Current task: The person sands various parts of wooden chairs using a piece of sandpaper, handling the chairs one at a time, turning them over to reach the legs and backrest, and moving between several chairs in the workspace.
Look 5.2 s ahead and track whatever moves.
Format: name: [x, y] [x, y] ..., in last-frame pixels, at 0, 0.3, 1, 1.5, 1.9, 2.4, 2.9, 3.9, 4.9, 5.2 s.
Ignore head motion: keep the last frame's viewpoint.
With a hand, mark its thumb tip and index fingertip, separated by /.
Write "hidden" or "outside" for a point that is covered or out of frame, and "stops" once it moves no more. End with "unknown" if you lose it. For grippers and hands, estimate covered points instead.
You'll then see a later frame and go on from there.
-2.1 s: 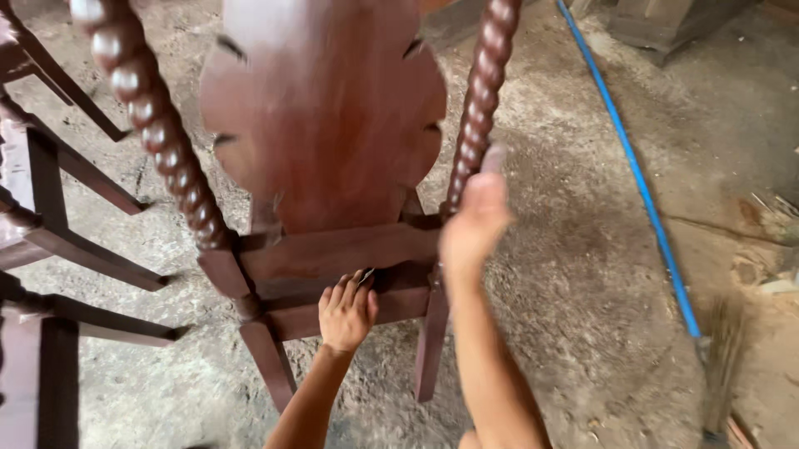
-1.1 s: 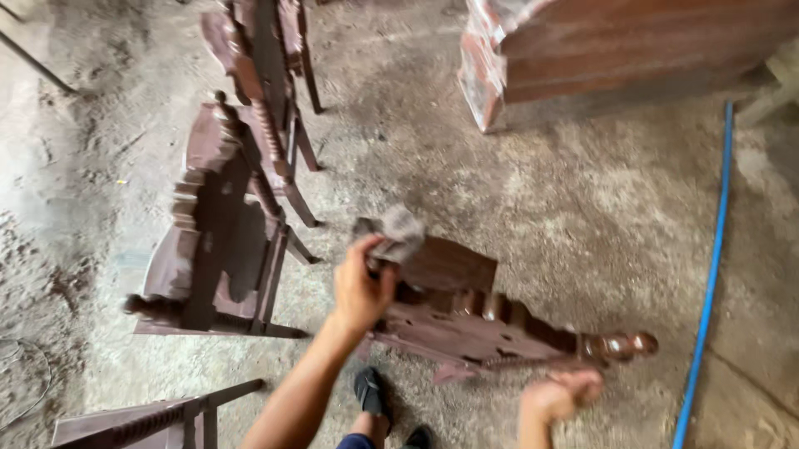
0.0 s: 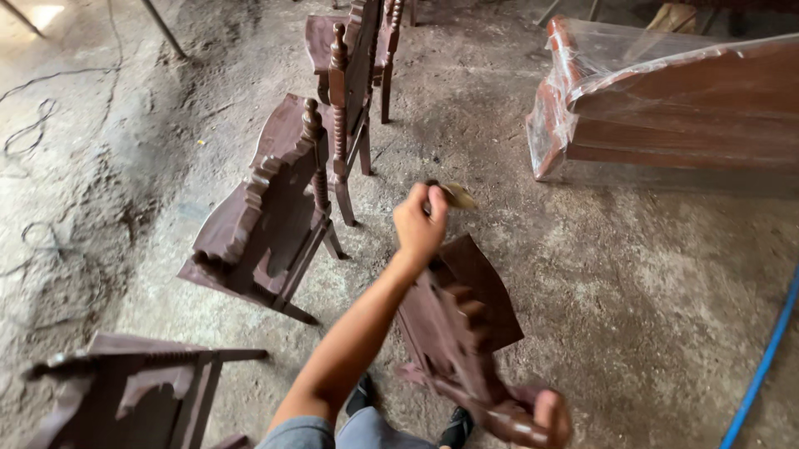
carved dark wooden chair: [459, 331] [414, 310] [420, 289] [413, 287] stops
pinkish folded sandpaper piece: [529, 399] [518, 353] [458, 275] [407, 302] [384, 251] [357, 144] [269, 268] outside outside outside
worn dark gray sandpaper: [452, 196] [397, 179] [363, 215] [375, 321] [343, 322] outside outside outside outside outside
left hand: [435, 189]/[435, 193] [386, 176]/[389, 184] [380, 248]/[360, 221] [369, 348]/[374, 322] [349, 344]/[330, 331] outside outside outside outside outside
right hand: [556, 375]/[543, 363] [542, 356]/[520, 345] [460, 283]/[452, 264] [418, 314]/[399, 313] [413, 271]/[391, 271] [381, 170]/[365, 166] [376, 275]/[361, 270] outside outside outside

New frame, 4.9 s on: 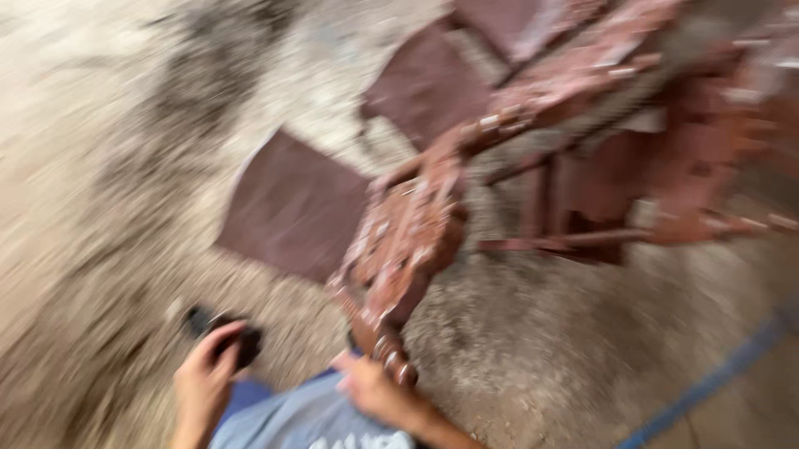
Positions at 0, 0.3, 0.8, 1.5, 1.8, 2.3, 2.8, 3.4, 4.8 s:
pinkish folded sandpaper piece: [259, 332] [193, 345] [45, 192] outside outside outside outside outside outside
worn dark gray sandpaper: [231, 340] [112, 277] [23, 199] outside outside outside outside outside outside
left hand: [230, 344]/[234, 329] [111, 268]/[120, 250] [16, 197]/[29, 179] outside outside outside outside outside outside
right hand: [346, 381]/[348, 372] [177, 337]/[176, 309] [32, 172]/[54, 143] outside outside outside outside outside outside

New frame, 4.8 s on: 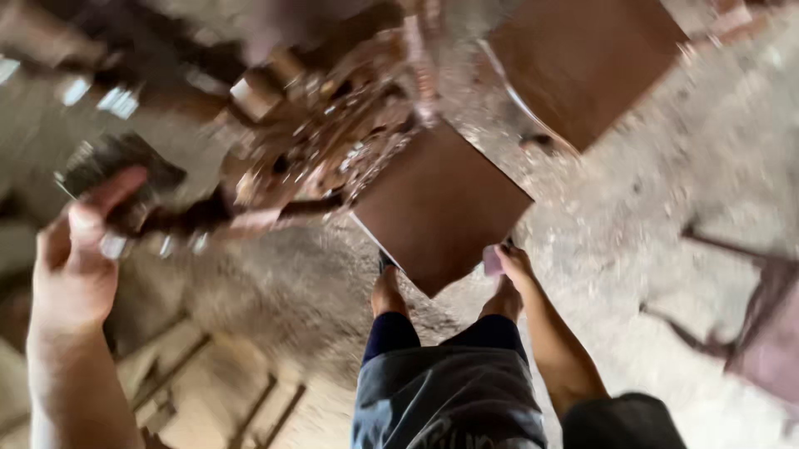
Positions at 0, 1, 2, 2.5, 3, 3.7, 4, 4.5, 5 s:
carved glossy brown wooden chair: [399, 187] [420, 182] [439, 190] stops
pinkish folded sandpaper piece: [494, 259] [505, 266] [484, 275] [555, 201] [524, 195] [487, 142] [482, 142] [437, 207] [441, 177]
worn dark gray sandpaper: [119, 168] hidden [420, 261] [424, 251] [407, 257] [425, 245] [425, 249] [423, 247] [440, 284]
left hand: [191, 222]/[196, 204] [374, 224]/[380, 214] [421, 286]/[426, 258] [439, 274]/[431, 243] [438, 282]/[409, 249] [448, 281]/[433, 240] [447, 286]/[433, 245] [438, 261]/[429, 236] [474, 283]/[436, 274]
right hand: [493, 241]/[490, 247] [523, 264]/[518, 258] [509, 245]/[506, 245] [537, 223]/[533, 215] [478, 213]/[478, 209] [471, 156]/[474, 140] [469, 153]/[469, 137] [455, 170]/[451, 157] [429, 206]/[417, 196]

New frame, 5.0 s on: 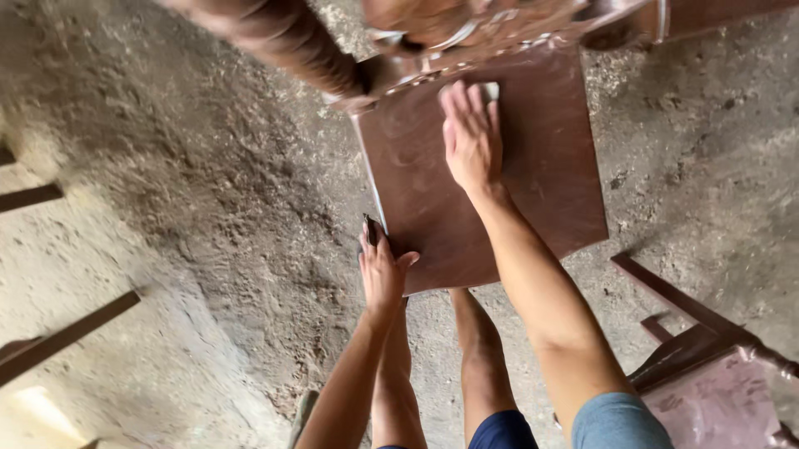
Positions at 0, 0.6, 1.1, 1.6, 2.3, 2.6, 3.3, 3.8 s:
pinkish folded sandpaper piece: [477, 94] [495, 149] [472, 226] [438, 237] [477, 247] [476, 245] [459, 141] [429, 120]
worn dark gray sandpaper: [371, 229] [357, 241] [392, 238] [403, 231] [460, 267] [461, 261] [456, 246] [456, 246]
left hand: [418, 255]/[375, 218] [375, 259]/[359, 241] [389, 249]/[328, 216] [401, 245]/[397, 221] [441, 234]/[444, 225] [452, 240]/[455, 231] [425, 232]/[411, 204] [430, 258]/[440, 221]
right hand: [428, 125]/[422, 99] [462, 176]/[459, 157] [464, 245]/[455, 234] [456, 231]/[456, 245] [469, 246]/[467, 246] [465, 232]/[469, 235] [450, 131]/[456, 134] [416, 101]/[433, 88]

